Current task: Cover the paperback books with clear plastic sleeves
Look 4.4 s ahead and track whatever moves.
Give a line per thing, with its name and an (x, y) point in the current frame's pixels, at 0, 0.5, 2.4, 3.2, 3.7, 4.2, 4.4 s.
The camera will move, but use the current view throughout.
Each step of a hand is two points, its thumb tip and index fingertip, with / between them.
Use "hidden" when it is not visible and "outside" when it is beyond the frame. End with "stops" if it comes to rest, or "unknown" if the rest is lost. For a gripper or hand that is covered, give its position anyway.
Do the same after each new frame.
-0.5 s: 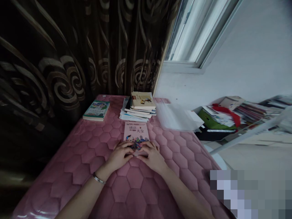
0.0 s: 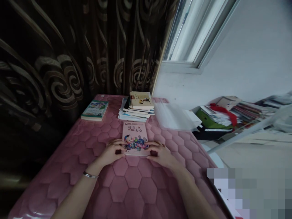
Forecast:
left hand: (124, 155)/(126, 153) (122, 155)/(125, 152) (126, 139)/(124, 138) (129, 150)/(133, 147) (126, 155)/(128, 150) (126, 148)/(126, 147) (127, 148)/(123, 140)
right hand: (147, 156)/(145, 152) (148, 154)/(145, 150) (148, 140)/(146, 143) (142, 149)/(142, 148) (144, 155)/(145, 151) (140, 138)/(142, 139) (136, 129)/(137, 126)

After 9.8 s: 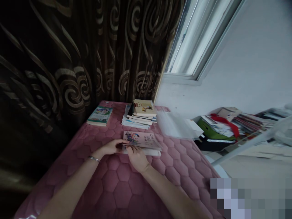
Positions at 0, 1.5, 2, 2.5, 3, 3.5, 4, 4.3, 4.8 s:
left hand: (125, 152)/(130, 144) (128, 133)/(128, 134) (125, 138)/(129, 137) (126, 138)/(128, 138) (127, 137)/(127, 138) (121, 148)/(130, 148) (141, 163)/(139, 147) (130, 159)/(132, 147) (123, 156)/(126, 148)
right hand: (128, 150)/(126, 150) (130, 149)/(129, 146) (128, 144)/(127, 144) (128, 140)/(130, 137) (132, 136)/(133, 137) (147, 155)/(142, 152) (145, 155)/(141, 152) (152, 155)/(148, 152) (156, 154)/(153, 152)

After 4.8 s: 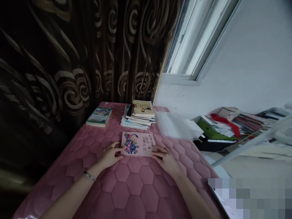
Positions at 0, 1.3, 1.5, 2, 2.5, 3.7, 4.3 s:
pink paperback book with cartoon cover: (139, 144) (139, 135) (139, 133) (139, 132) (139, 136) (138, 144) (138, 144)
left hand: (121, 157)/(124, 148) (124, 136)/(124, 129) (124, 134)/(125, 132) (125, 133)/(125, 131) (124, 137)/(125, 136) (123, 154)/(124, 156) (135, 155)/(136, 158)
right hand: (154, 154)/(151, 153) (155, 138)/(154, 136) (155, 137)/(154, 135) (154, 136)/(153, 135) (154, 140)/(153, 139) (154, 157)/(152, 157) (138, 157)/(138, 158)

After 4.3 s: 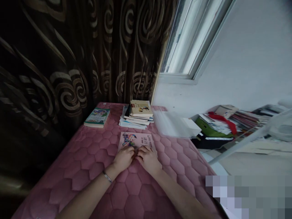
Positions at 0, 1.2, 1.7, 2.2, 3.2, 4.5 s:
left hand: (133, 155)/(135, 158) (131, 154)/(133, 154) (122, 137)/(127, 137) (125, 142)/(126, 137) (131, 161)/(132, 160) (131, 162)/(131, 160)
right hand: (137, 157)/(136, 157) (143, 135)/(139, 134) (146, 143)/(145, 143) (148, 144)/(145, 143) (138, 162)/(137, 162) (136, 163)/(135, 159)

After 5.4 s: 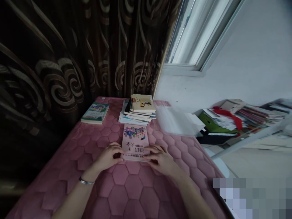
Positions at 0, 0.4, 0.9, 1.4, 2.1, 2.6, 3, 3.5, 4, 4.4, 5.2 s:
left hand: (122, 159)/(125, 154) (125, 162)/(129, 157) (128, 160)/(130, 160) (122, 159)/(126, 159) (126, 158)/(127, 158) (117, 135)/(122, 136) (119, 133)/(123, 133) (122, 143)/(128, 142) (131, 151)/(132, 150) (118, 147)/(126, 147) (130, 151)/(128, 148)
right hand: (149, 161)/(143, 158) (143, 164)/(140, 160) (139, 161)/(136, 158) (150, 161)/(143, 157) (137, 128)/(138, 127) (151, 141)/(154, 142) (151, 140)/(151, 142) (153, 140)/(152, 137) (136, 153)/(137, 151) (151, 152)/(147, 149) (133, 154)/(138, 146)

